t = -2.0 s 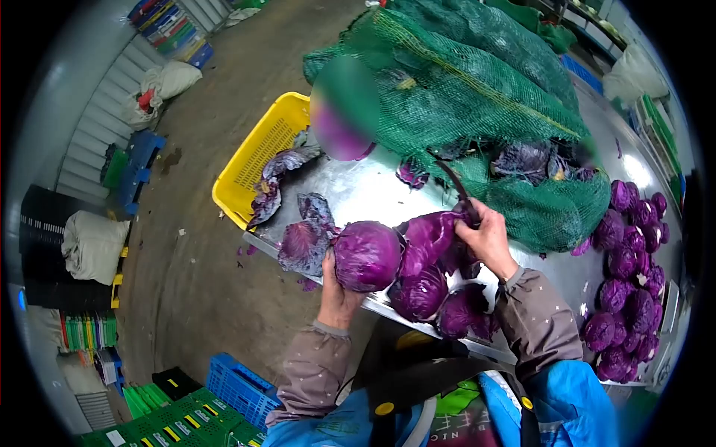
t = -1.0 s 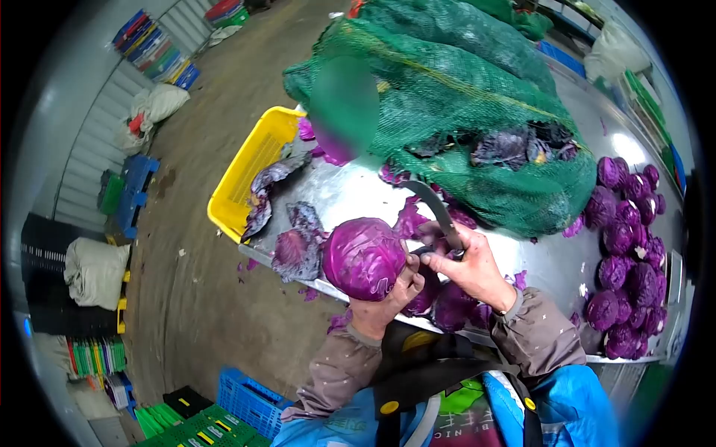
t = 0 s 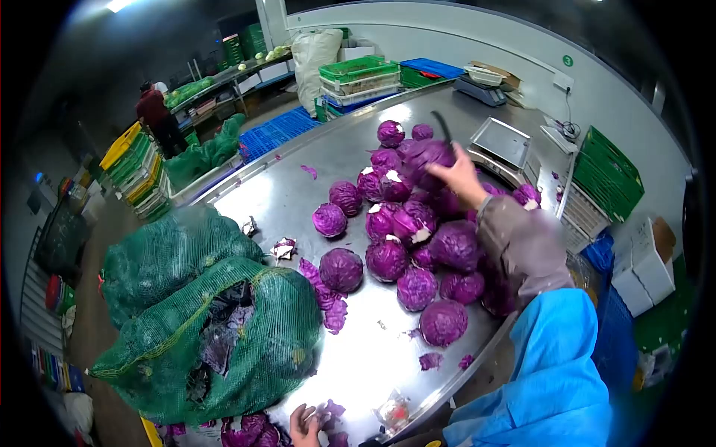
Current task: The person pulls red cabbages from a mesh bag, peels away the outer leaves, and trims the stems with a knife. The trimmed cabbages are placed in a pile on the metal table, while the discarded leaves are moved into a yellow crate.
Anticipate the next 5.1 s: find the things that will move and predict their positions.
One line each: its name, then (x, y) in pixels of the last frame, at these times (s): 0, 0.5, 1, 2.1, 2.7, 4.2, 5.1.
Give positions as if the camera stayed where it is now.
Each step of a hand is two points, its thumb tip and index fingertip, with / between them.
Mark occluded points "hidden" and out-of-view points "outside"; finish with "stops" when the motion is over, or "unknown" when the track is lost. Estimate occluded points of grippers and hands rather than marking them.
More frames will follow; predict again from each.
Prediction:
curved knife: (444, 132) (432, 145) (437, 146) (196, 355) hidden (265, 439) (243, 440)
red cabbage: hidden hidden hidden (208, 387) (209, 439) outside outside
loose cabbage leaves: (252, 431) outside outside outside stops
left hand: (314, 420)/(302, 408) outside/(302, 439) (251, 418)/(248, 414) (211, 394)/(201, 390) outside/(197, 431) outside outside
right hand: (427, 165)/(442, 143) (442, 168)/(441, 142) (445, 157)/(447, 143) (202, 367)/(211, 355) (233, 445)/(204, 422) outside/(277, 445) (257, 445)/(252, 438)

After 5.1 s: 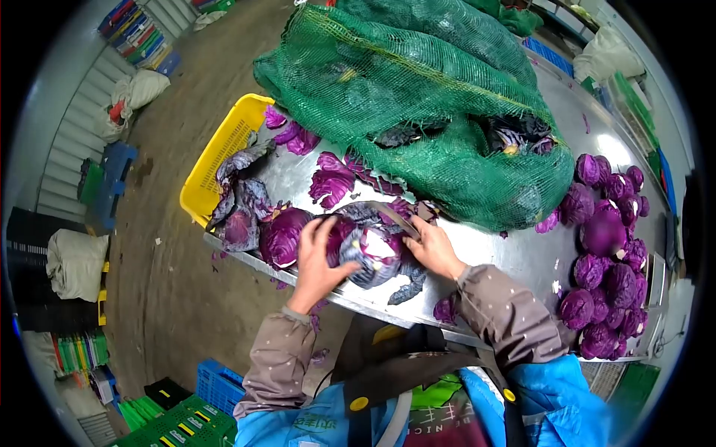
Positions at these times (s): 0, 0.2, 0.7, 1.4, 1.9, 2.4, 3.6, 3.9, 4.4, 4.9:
curved knife: (398, 221) (390, 249) (375, 226) (396, 210) (442, 223) (370, 230) (411, 210) (360, 230) (388, 202) (389, 230)
red cabbage: (370, 255) (354, 248) (368, 246) (352, 250) (371, 257) (370, 253) (363, 258) (369, 262) (378, 267) (357, 256)
left hand: (355, 265)/(333, 219) (368, 264)/(329, 229) (388, 258)/(355, 226) (360, 269)/(324, 229) (386, 273)/(348, 236) (385, 267)/(351, 235) (377, 276)/(338, 235) unknown
right hand: (406, 240)/(411, 229) (401, 267)/(407, 258) (396, 250)/(381, 227) (399, 228)/(400, 211) (445, 242)/(447, 222) (390, 248)/(382, 230) (407, 234)/(411, 201) (381, 243)/(373, 231) (397, 224)/(399, 212) (396, 254)/(401, 244)

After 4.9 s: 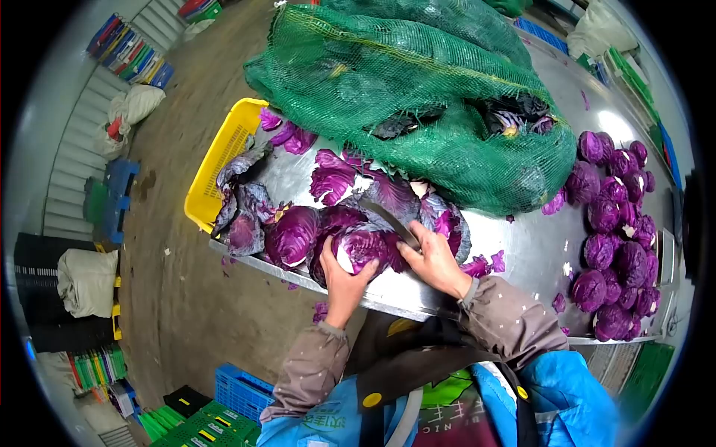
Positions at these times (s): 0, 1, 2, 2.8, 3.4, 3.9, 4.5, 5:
curved knife: (392, 222) (383, 192) (365, 242) (393, 197) (396, 217) (431, 193) (411, 214) (447, 216)
red cabbage: (361, 251) (387, 224) (378, 244) (372, 260) (375, 265) (358, 261) (343, 249) (316, 245)
left hand: (374, 264)/(330, 237) (410, 243)/(369, 210) (402, 255)/(360, 227) (384, 274)/(350, 241) (378, 280)/(356, 238) (355, 277)/(339, 237) (364, 268)/(318, 232) (293, 253)/(321, 230)
right hand: (400, 247)/(404, 236) (405, 212)/(394, 190) (401, 254)/(378, 234) (394, 235)/(407, 200) (405, 233)/(410, 226) (432, 214)/(440, 201) (411, 252)/(418, 248) (424, 249)/(435, 253)

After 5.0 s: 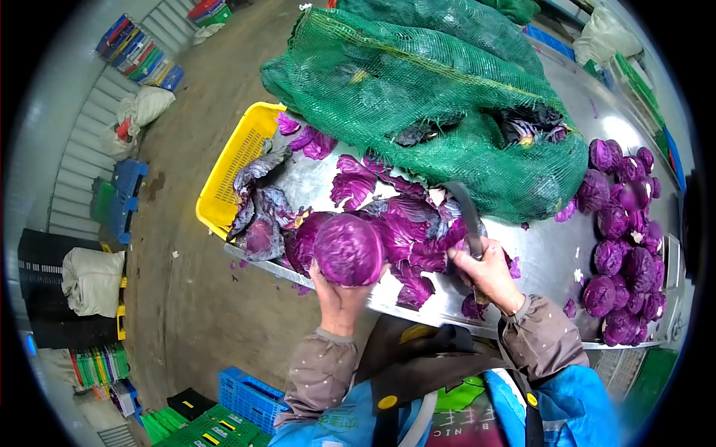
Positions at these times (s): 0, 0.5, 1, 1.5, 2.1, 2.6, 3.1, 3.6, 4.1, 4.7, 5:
curved knife: (471, 223) (441, 217) (618, 281) (667, 323) (682, 237) (666, 200) (661, 203) (598, 240) (560, 244) (549, 258) (567, 263)
red cabbage: (348, 250) (395, 243) (598, 274) (669, 301) (670, 231) (658, 201) (665, 216) stops
snack in clear plastic wrapper: hidden hidden (558, 315) (547, 320) (568, 291) (642, 231) (651, 261) (650, 360) (633, 340) (605, 314) (589, 301)
left hand: (319, 258)/(345, 236) (374, 251)/(402, 231) (540, 289)/(543, 278) (529, 320)/(545, 304) (554, 296)/(555, 278) (626, 227)/(617, 216) (635, 262)/(628, 244) (625, 360)/(622, 356) (518, 443)/(510, 445) outside (561, 300)/(574, 282)
right hand: (449, 256)/(459, 260) (429, 273)/(437, 218) (617, 294)/(603, 277) (671, 317)/(668, 313) (676, 234)/(676, 237) (660, 200)/(666, 202) (656, 216)/(653, 212) (591, 261)/(586, 257) (550, 266)/(546, 262) (538, 282)/(534, 280) (556, 283)/(551, 279)

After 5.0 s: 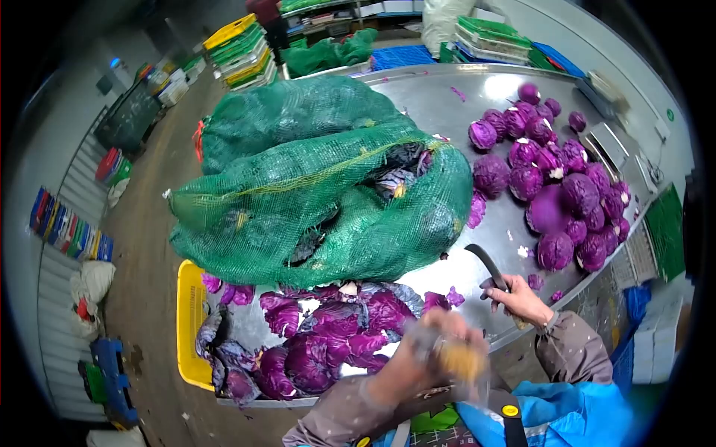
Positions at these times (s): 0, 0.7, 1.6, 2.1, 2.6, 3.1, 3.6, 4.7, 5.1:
curved knife: (490, 269) (508, 292) (374, 230) (484, 235) (432, 310) (322, 331) (323, 311) (305, 333) (303, 329)
red cabbage: hidden hidden (372, 252) (398, 264) (416, 342) (303, 348) (305, 339) (319, 356) (316, 348)
snack in clear plastic wrapper: (456, 358) (500, 322) (495, 322) (495, 322) hidden hidden hidden hidden hidden
left hand: (446, 356)/(454, 332) (389, 222)/(390, 210) (369, 249)/(356, 248) (411, 317)/(357, 259) (402, 334)/(403, 325) (320, 350)/(281, 334) (316, 335)/(278, 330) (336, 371)/(296, 347) (331, 347)/(293, 339)
right hand: (488, 294)/(484, 291) (503, 320)/(502, 303) (380, 240)/(401, 245) (455, 275)/(447, 224) (432, 332)/(432, 321) (352, 347)/(340, 334) (344, 322)/(333, 316) (336, 337)/(317, 326) (330, 332)/(307, 324)

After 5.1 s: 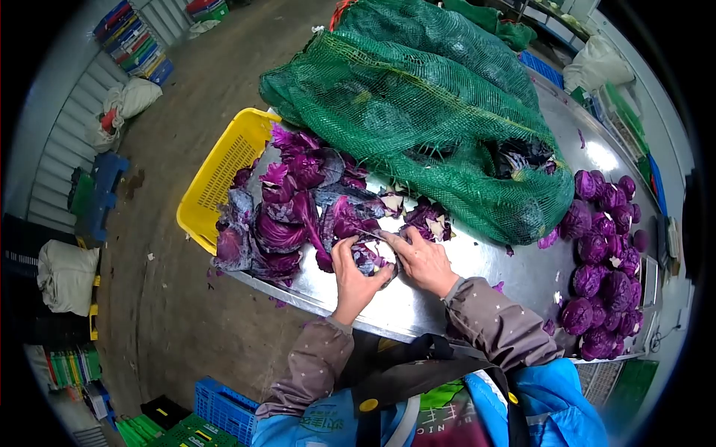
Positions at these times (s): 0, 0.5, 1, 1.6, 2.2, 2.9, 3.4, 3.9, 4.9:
curved knife: (375, 235) (400, 217) (379, 244) (366, 229) (377, 240) (372, 255) (378, 235) (368, 235) (389, 251)
red cabbage: (373, 260) (357, 272) (362, 264) (348, 268) (346, 272) (353, 269) (374, 262) (372, 254) (362, 287)
left hand: (388, 268)/(355, 238) (358, 296)/(331, 248) (374, 275)/(338, 246) (353, 291)/(328, 242) (356, 284)/(317, 265) (369, 280)/(332, 255) (371, 269)/(350, 234) (391, 268)/(351, 236) (366, 286)/(334, 259)
right hand: (398, 253)/(384, 232) (407, 238)/(409, 217) (397, 264)/(384, 243) (368, 263)/(371, 223) (370, 267)/(385, 248) (384, 279)/(395, 266) (406, 256)/(391, 237) (401, 253)/(378, 232) (407, 262)/(407, 250)

